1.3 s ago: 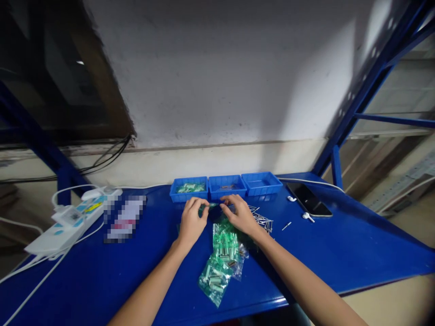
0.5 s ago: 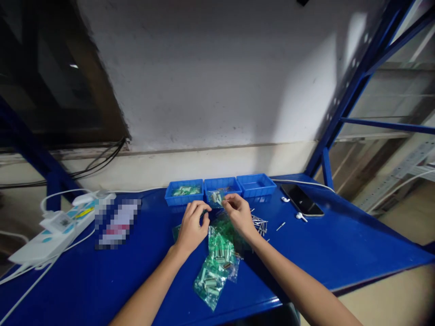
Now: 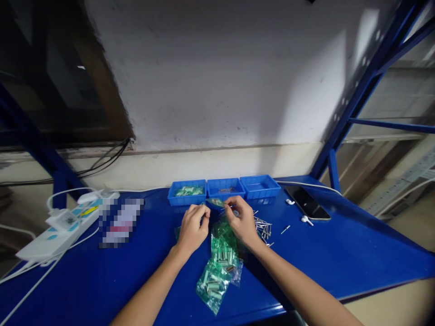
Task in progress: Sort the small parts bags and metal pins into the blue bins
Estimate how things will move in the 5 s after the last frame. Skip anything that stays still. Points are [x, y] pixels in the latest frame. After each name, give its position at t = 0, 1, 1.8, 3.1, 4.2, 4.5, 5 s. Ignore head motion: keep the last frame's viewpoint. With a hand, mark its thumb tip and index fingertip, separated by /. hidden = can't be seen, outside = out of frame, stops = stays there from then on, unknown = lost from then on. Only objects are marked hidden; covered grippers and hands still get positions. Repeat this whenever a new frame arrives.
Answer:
green bag of small parts: [217, 203] [219, 203] [174, 186] [188, 191] stops
left hand: [206, 216]/[208, 220] [214, 216]/[218, 209] [172, 191]/[172, 187] [211, 217]/[214, 217] [208, 216]/[209, 211] [216, 225]/[216, 219] [211, 226]/[211, 223]
right hand: [227, 205]/[225, 206] [222, 203]/[219, 203] [229, 206]/[222, 202] [231, 211]/[227, 209] [225, 225]/[222, 221] [222, 222]/[219, 213] [220, 225]/[219, 217]

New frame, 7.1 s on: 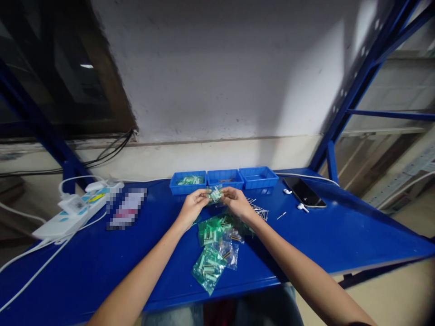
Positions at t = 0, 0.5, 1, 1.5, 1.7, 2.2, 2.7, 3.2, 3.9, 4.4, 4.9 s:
right hand: [219, 198]/[219, 196] [219, 193]/[221, 195] [219, 194]/[220, 195] [221, 192]/[221, 196] [220, 193]/[220, 197] [220, 195]/[219, 195] [222, 198]/[221, 200] [220, 196]/[222, 200] [222, 192]/[219, 186] [220, 195]/[221, 196] [222, 197]/[223, 195]

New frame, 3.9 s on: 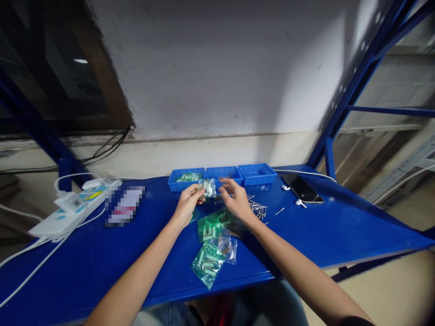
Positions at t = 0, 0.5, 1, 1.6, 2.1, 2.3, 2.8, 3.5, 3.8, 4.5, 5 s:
right hand: [221, 189]/[218, 183] [218, 191]/[219, 193] [221, 193]/[221, 192] [220, 194]/[224, 194] [215, 192]/[222, 190] [215, 193]/[222, 192] [215, 192]/[222, 192] [216, 192]/[220, 193] [223, 190]/[222, 192] [215, 198]/[214, 202] [215, 199]/[213, 202]

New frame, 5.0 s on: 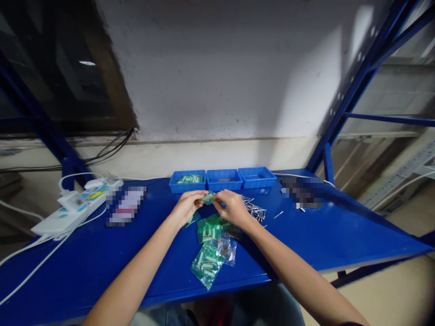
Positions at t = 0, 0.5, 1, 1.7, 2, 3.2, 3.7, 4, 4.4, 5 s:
green bag of small parts: [209, 198] [195, 184] [190, 179] stops
green bag of small parts: hidden [204, 199] [204, 199] [204, 199] [204, 199] [202, 199] [200, 191] [204, 187] [202, 187] [239, 155]
green bag of metal sleeves: [207, 265] [207, 265] [207, 265] [207, 265] [206, 264] [208, 224] stops
left hand: [205, 196]/[208, 193] [195, 185]/[195, 183] [195, 191]/[197, 190] [202, 201]/[203, 197] [203, 202]/[204, 196] [202, 202]/[199, 192] [201, 196]/[201, 181] [198, 189]/[197, 185] [198, 188]/[194, 182] [194, 192]/[197, 191]
right hand: [215, 201]/[214, 204] [226, 196]/[228, 194] [229, 193]/[232, 192] [217, 202]/[215, 195] [210, 286]/[192, 246] [224, 198]/[223, 196] [206, 188]/[206, 187] [210, 186]/[211, 190] [211, 196]/[203, 193] [245, 163]/[245, 163]

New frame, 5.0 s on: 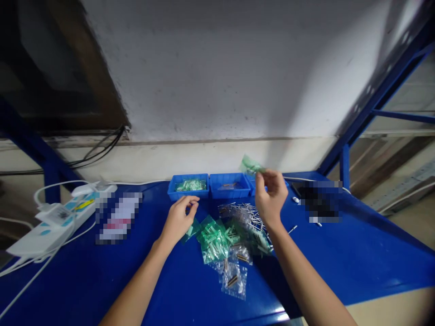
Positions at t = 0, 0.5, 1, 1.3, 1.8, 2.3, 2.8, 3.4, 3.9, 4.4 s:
green bag of small parts: [251, 166] [253, 153] [188, 185] stops
clear bag of metal pins: [230, 211] [230, 211] [230, 211] [224, 213] [209, 206] [217, 203] [232, 186] stops
clear bag of metal pins: hidden hidden hidden hidden hidden hidden [231, 212] [227, 208] [216, 209] [214, 210]
left hand: [196, 204]/[199, 202] [214, 221]/[217, 217] [201, 212]/[208, 209] [204, 214]/[208, 212] [203, 202]/[209, 206] [212, 215]/[217, 205] [193, 183]/[186, 176] [210, 210]/[214, 209] [211, 206]/[211, 204] [209, 206]/[211, 206]
right hand: [258, 175]/[258, 175] [263, 166]/[261, 165] [231, 193]/[228, 190] [224, 212]/[224, 205] [216, 210]/[208, 212] [219, 200]/[216, 198] [241, 189]/[234, 179] [229, 209]/[220, 199] [216, 209]/[215, 202] [216, 209]/[213, 203]

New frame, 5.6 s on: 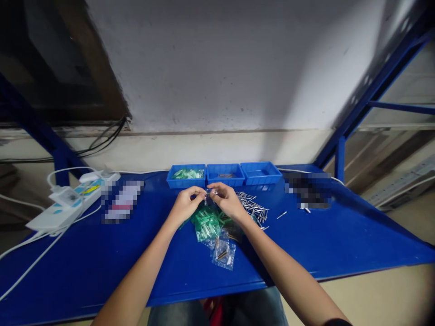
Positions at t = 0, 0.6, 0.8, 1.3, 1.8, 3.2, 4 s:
clear bag of metal pins: [209, 197] [210, 193] [210, 194] [238, 167] [229, 175] hidden hidden
clear bag of metal pins: hidden hidden hidden [233, 201] [231, 199] [223, 182] [227, 182]
left hand: [204, 194]/[207, 195] [204, 191]/[205, 189] [204, 191]/[205, 192] [222, 193]/[224, 192] [224, 199]/[226, 198] [217, 187]/[220, 186] [216, 182]/[221, 193]
right hand: [210, 195]/[208, 188] [215, 186]/[215, 193] [213, 188]/[213, 191] [243, 167]/[245, 156] [234, 190]/[231, 188] [227, 190]/[226, 176] [229, 188]/[232, 187]

